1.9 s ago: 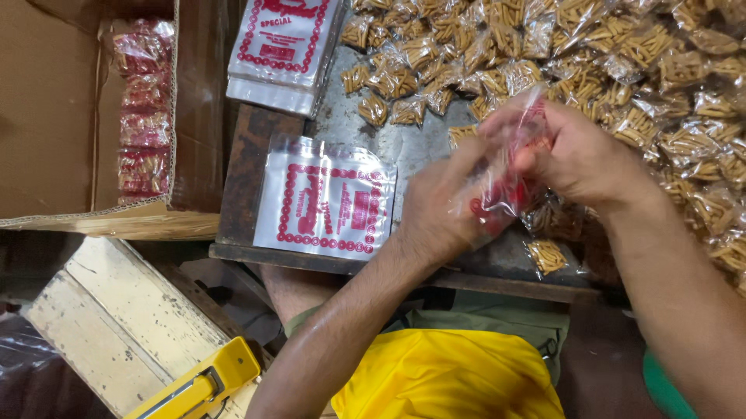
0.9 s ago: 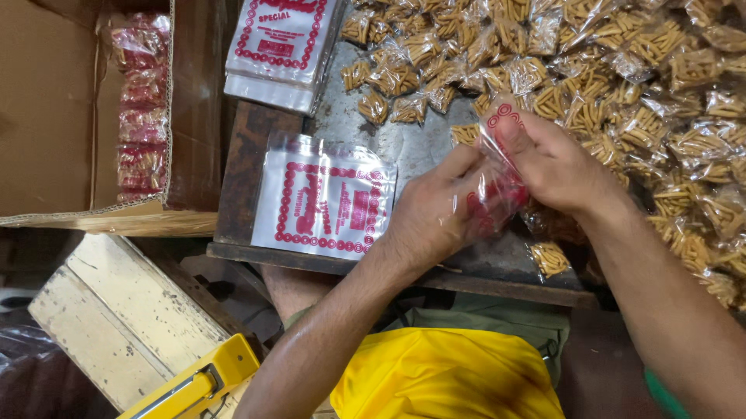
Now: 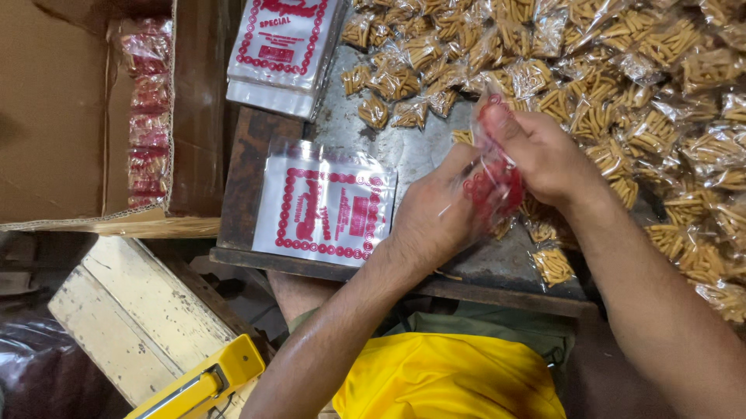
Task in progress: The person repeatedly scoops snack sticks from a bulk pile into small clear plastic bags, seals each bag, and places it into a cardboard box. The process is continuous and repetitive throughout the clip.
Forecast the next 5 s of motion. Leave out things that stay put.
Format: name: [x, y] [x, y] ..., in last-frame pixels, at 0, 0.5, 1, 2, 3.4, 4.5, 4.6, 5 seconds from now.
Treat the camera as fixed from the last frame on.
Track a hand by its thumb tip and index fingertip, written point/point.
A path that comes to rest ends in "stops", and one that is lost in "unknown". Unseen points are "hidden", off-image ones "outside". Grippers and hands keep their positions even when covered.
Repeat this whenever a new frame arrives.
clear plastic bag with red print: [494, 165] [582, 116] [595, 112] [595, 110] [588, 107] [572, 99] [577, 94] [563, 94]
small packet of snack sticks: [463, 137] [463, 137] [463, 137] [480, 171] [406, 158] hidden hidden hidden
small packet of snack sticks: [408, 114] [408, 114] [408, 114] [408, 114] [404, 162] hidden hidden hidden
left hand: [506, 206]/[495, 178] [414, 83]/[416, 84] [436, 157]/[406, 141] [485, 194]/[474, 176] [404, 172]/[402, 158] [549, 122]/[567, 61] [570, 118]/[576, 57] [550, 116]/[564, 58]
right hand: [500, 124]/[489, 172] [616, 48]/[559, 99] [639, 54]/[578, 94] [648, 49]/[569, 112] [634, 50]/[558, 97] [666, 36]/[558, 59] [666, 37]/[556, 68] [652, 46]/[538, 71]

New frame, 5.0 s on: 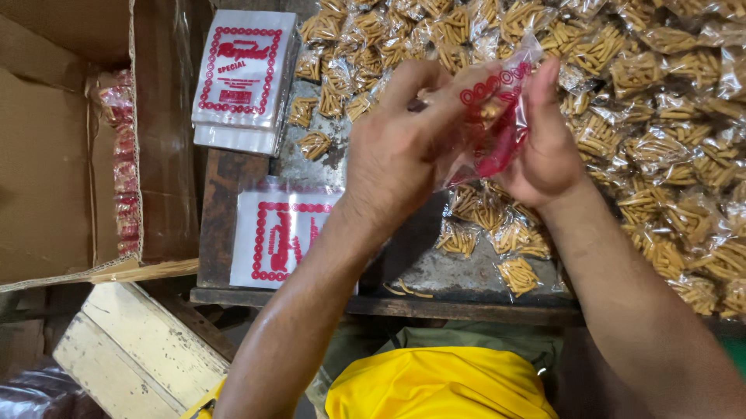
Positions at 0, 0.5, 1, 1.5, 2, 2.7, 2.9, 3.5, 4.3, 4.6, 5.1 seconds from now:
clear plastic bag with red print: [490, 119] [481, 129] [480, 129] [478, 144] [470, 145] [463, 142] [468, 122] [507, 128] [494, 132] [492, 134] [488, 137]
small packet of snack sticks: [314, 144] [314, 144] [314, 144] [314, 144] [314, 144] [314, 144] [311, 131] [305, 105] [350, 159] [348, 170] [342, 150]
small packet of snack sticks: [301, 111] [301, 111] [301, 111] [301, 111] [301, 111] [301, 111] [304, 110] [310, 109] [350, 163] [348, 175] [343, 154]
left hand: [486, 138]/[485, 86] [457, 128]/[468, 101] [468, 152]/[461, 107] [460, 135]/[462, 110] [459, 143]/[462, 111] [454, 137]/[449, 111] [385, 115]/[385, 85] [311, 121]/[315, 115] [353, 168]/[367, 156] [342, 187]/[365, 158] [325, 159]/[341, 141]
right hand: [554, 73]/[463, 100] [533, 101]/[457, 109] [511, 130]/[457, 115] [494, 163]/[442, 119] [498, 159]/[443, 123] [501, 116]/[436, 114] [530, 75]/[434, 77] [537, 79]/[478, 111] [540, 73]/[485, 111] [539, 74]/[480, 115] [536, 78]/[478, 115]

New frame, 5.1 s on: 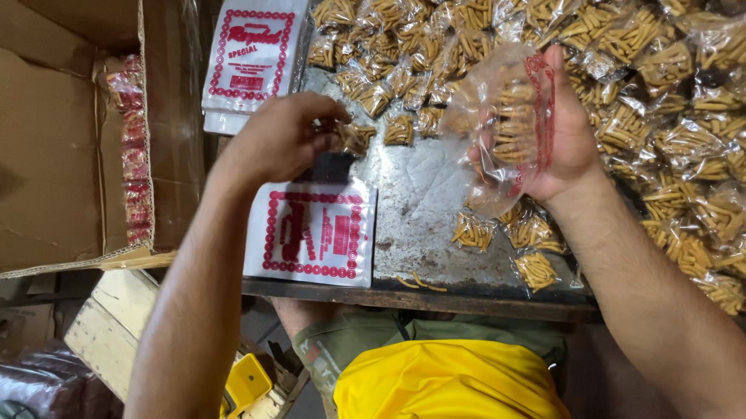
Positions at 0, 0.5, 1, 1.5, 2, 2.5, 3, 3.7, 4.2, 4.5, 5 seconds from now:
clear plastic bag with red print: [507, 126] [504, 125] [504, 124] [505, 121] [509, 112] [499, 127] [494, 143] [485, 127] [482, 137] [484, 133] [484, 129]
small packet of snack sticks: [353, 139] [359, 154] [398, 134] [404, 144] [366, 105] hidden hidden hidden hidden hidden hidden
small packet of snack sticks: [353, 142] [359, 158] [398, 138] [404, 147] [368, 121] hidden hidden hidden hidden hidden hidden
small packet of snack sticks: [399, 129] [399, 129] [399, 129] [406, 150] [369, 140] hidden hidden hidden hidden hidden hidden
left hand: [335, 147]/[351, 128] [356, 169]/[363, 147] [396, 157]/[408, 109] [398, 157]/[407, 135] [390, 163]/[376, 88] [477, 176]/[480, 145] [437, 195]/[458, 168] [466, 188]/[480, 144] [465, 188]/[487, 173] [464, 176]/[476, 141] [450, 179]/[442, 169]
right hand: [560, 63]/[497, 103] [558, 63]/[488, 104] [555, 61]/[490, 99] [559, 59]/[486, 98] [569, 58]/[493, 88] [563, 65]/[501, 103] [552, 70]/[494, 112] [555, 65]/[489, 103] [542, 81]/[483, 108] [552, 91]/[466, 115] [509, 146]/[480, 93]

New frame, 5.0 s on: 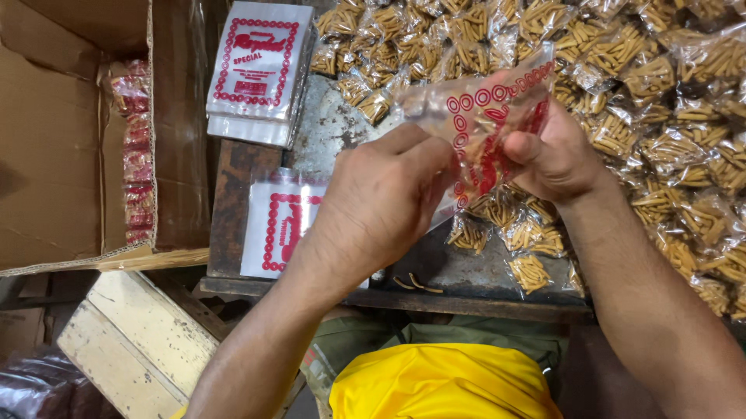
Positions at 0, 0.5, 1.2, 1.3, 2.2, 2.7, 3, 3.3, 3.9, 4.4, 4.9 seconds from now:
clear plastic bag with red print: [484, 134] [489, 139] [495, 117] [494, 129] [662, 65] [611, 64] [581, 78] [598, 65] [600, 63] [592, 50] [575, 56]
bunch of small snack packets: hidden hidden hidden hidden hidden hidden [463, 104] [449, 82] [430, 69] [449, 87] [470, 164]
left hand: [451, 181]/[444, 171] [441, 195]/[464, 178] [472, 112]/[493, 88] [457, 112]/[472, 92] [494, 240]/[531, 234] [498, 157]/[490, 100] [470, 126]/[468, 99] [461, 100]/[457, 86] [437, 88]/[442, 72] [458, 107]/[462, 86] [471, 180]/[462, 168]
right hand: [508, 150]/[480, 101] [513, 160]/[478, 101] [569, 57]/[485, 110] [573, 60]/[480, 93] outside/[615, 25] [682, 38]/[596, 30] [659, 48]/[577, 50] [668, 40]/[582, 47] [664, 43]/[581, 48] [676, 40]/[588, 42] [679, 38]/[585, 47]

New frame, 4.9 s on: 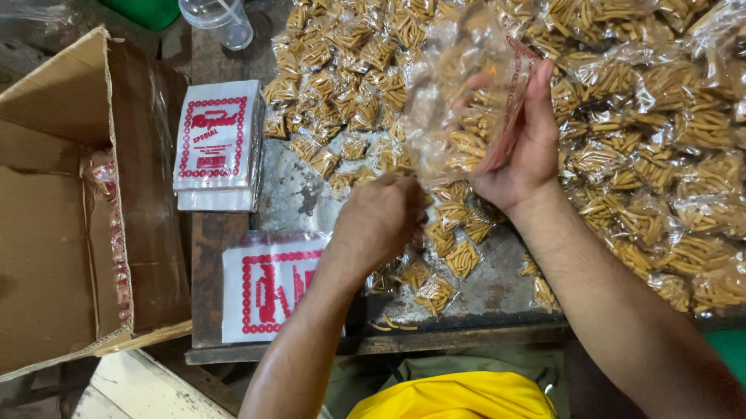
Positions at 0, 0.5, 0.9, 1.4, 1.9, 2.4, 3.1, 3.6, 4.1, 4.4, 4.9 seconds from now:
clear plastic bag with red print: [472, 102] [456, 113] [464, 105] [461, 108] [466, 105] [461, 108] [464, 111] [461, 110] [468, 136] [446, 157] [441, 169]
bunch of small snack packets: [420, 200] [396, 210] [397, 213] [394, 208] [394, 193] [402, 201] [408, 195] [403, 214] [351, 178] [401, 181] hidden
left hand: [423, 216]/[414, 205] [391, 224]/[410, 204] [381, 232]/[413, 190] [406, 207]/[397, 197] [393, 201]/[401, 190] [414, 216]/[407, 180] [396, 191]/[400, 198] [386, 235]/[427, 206] [353, 205]/[358, 168] [408, 213]/[389, 152] [433, 160]/[423, 129]
right hand: [554, 75]/[478, 94] [542, 77]/[470, 73] [545, 76]/[479, 79] [539, 80]/[472, 95] [546, 78]/[474, 98] [540, 80]/[469, 100] [545, 78]/[472, 99] [540, 81]/[469, 106] [532, 89]/[463, 103] [516, 91]/[417, 111] [495, 107]/[425, 142]

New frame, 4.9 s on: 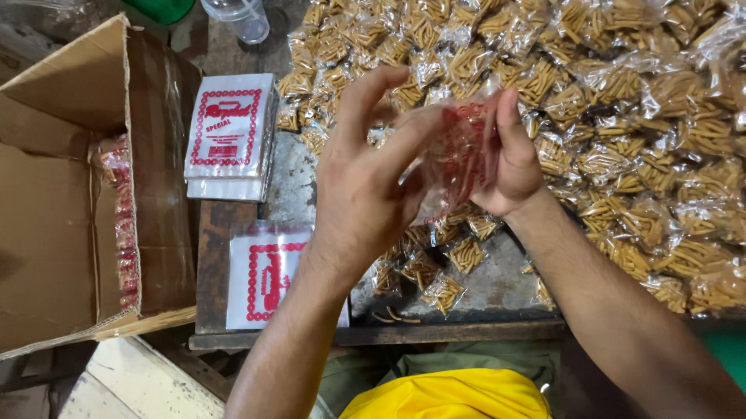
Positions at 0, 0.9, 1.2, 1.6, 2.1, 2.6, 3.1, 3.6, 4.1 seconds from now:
clear plastic bag with red print: [457, 157] [444, 169] [443, 160] [447, 151] [444, 118] [401, 195] [402, 212] [402, 245] [413, 224]
left hand: [450, 149]/[443, 117] [432, 166]/[417, 162] [431, 163]/[416, 148] [420, 154]/[416, 122] [391, 122]/[415, 103] [366, 164]/[395, 162] [392, 216]/[388, 205] [409, 266]/[410, 256] [380, 225]/[383, 204]
right hand: [512, 99]/[442, 131] [500, 117]/[434, 134] [491, 122]/[431, 138] [506, 109]/[437, 106] [503, 124]/[442, 99] [402, 175]/[397, 181] [410, 206]/[400, 198] [438, 246]/[428, 245] [435, 205]/[438, 159]

